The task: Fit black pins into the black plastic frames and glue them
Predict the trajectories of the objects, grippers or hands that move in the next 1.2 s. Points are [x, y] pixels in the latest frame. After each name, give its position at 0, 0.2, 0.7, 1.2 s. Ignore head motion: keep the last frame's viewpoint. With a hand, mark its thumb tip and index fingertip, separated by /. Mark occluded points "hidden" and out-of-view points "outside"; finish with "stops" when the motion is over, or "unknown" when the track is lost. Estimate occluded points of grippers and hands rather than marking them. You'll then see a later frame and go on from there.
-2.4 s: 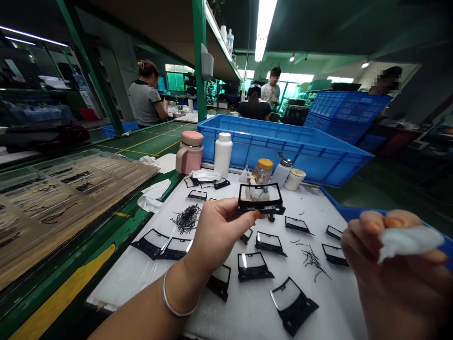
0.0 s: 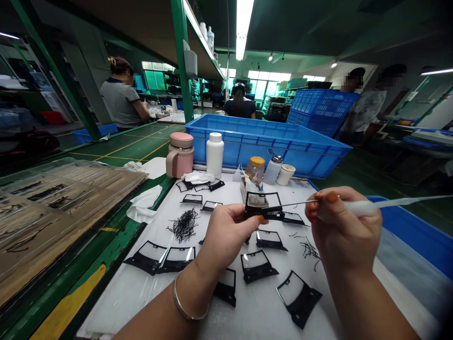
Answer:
black plastic frame with clear window: [263, 205] [263, 205] [261, 203] [233, 181]
small white glue bottle: [354, 209] [355, 208] [368, 205] [316, 179]
thin metal needle tool: [296, 203] [296, 204] [303, 202] [278, 183]
left hand: [265, 218]/[268, 219] [264, 218]/[267, 219] [263, 214]/[264, 218] [236, 191]/[238, 189]
right hand: [322, 193]/[320, 196] [320, 193]/[319, 197] [342, 187]/[341, 193] [290, 172]/[290, 178]

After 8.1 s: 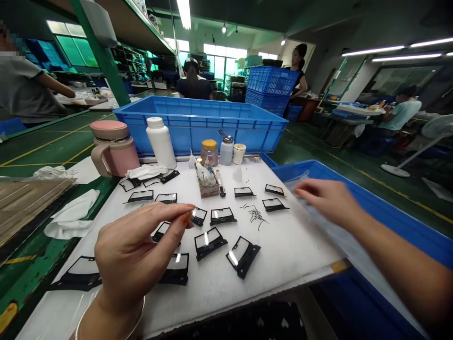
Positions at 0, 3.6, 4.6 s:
black plastic frame with clear window: [243, 255] [243, 255] [229, 198]
translucent white foam sheet: [347, 241] [317, 210] [317, 210]
right hand: [297, 193]/[296, 198] [267, 257]/[258, 255] [239, 202]/[238, 202]

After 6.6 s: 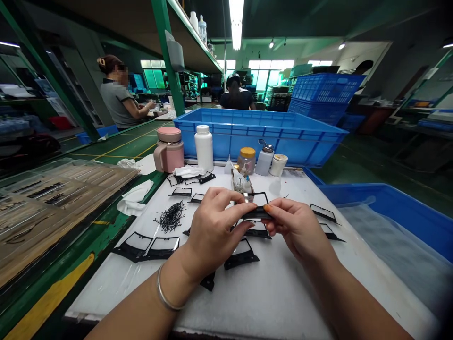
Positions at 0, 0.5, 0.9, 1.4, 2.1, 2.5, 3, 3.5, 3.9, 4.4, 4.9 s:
black plastic frame with clear window: [256, 207] [257, 204] [261, 208] [260, 209] [255, 208] [250, 215] [249, 218] [249, 216] [250, 212] [257, 207] [255, 207]
left hand: [251, 218]/[257, 206] [243, 211]/[257, 206] [243, 214]/[259, 208] [243, 214]/[260, 210] [243, 209]/[247, 202] [242, 210]/[244, 211] [241, 214]/[242, 213] [239, 211]/[244, 213] [241, 207]/[245, 206] [250, 216]/[259, 205] [245, 215]/[258, 208]
right hand: [264, 204]/[264, 213] [272, 203]/[267, 215] [273, 206]/[273, 218] [269, 209]/[268, 219] [265, 209]/[263, 216] [256, 216]/[256, 224] unknown

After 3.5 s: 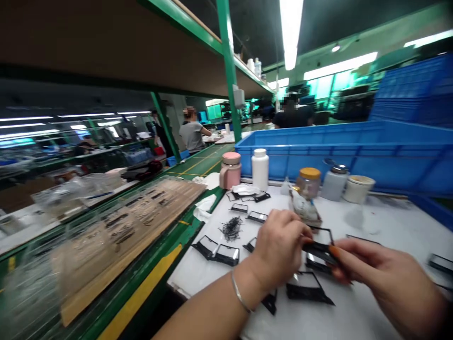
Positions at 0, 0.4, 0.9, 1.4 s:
black plastic frame with clear window: [320, 246] [321, 241] [331, 237] [328, 237]
left hand: [307, 237]/[312, 240] [310, 233]/[315, 234] [322, 246]/[335, 235] [315, 243]/[332, 238]

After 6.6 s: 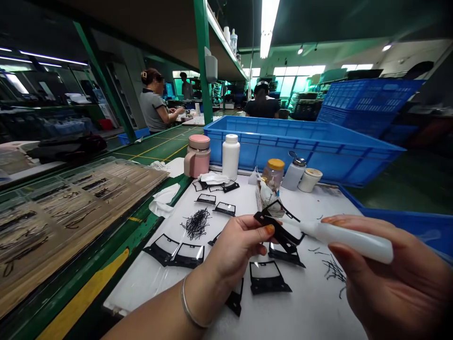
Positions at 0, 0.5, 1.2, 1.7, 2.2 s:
small white glue bottle: hidden [364, 219] [320, 223] [320, 236] [316, 243]
left hand: [278, 228]/[278, 229] [280, 230]/[284, 228] [261, 223]/[282, 205] [272, 222]/[255, 195] [282, 239]/[288, 225]

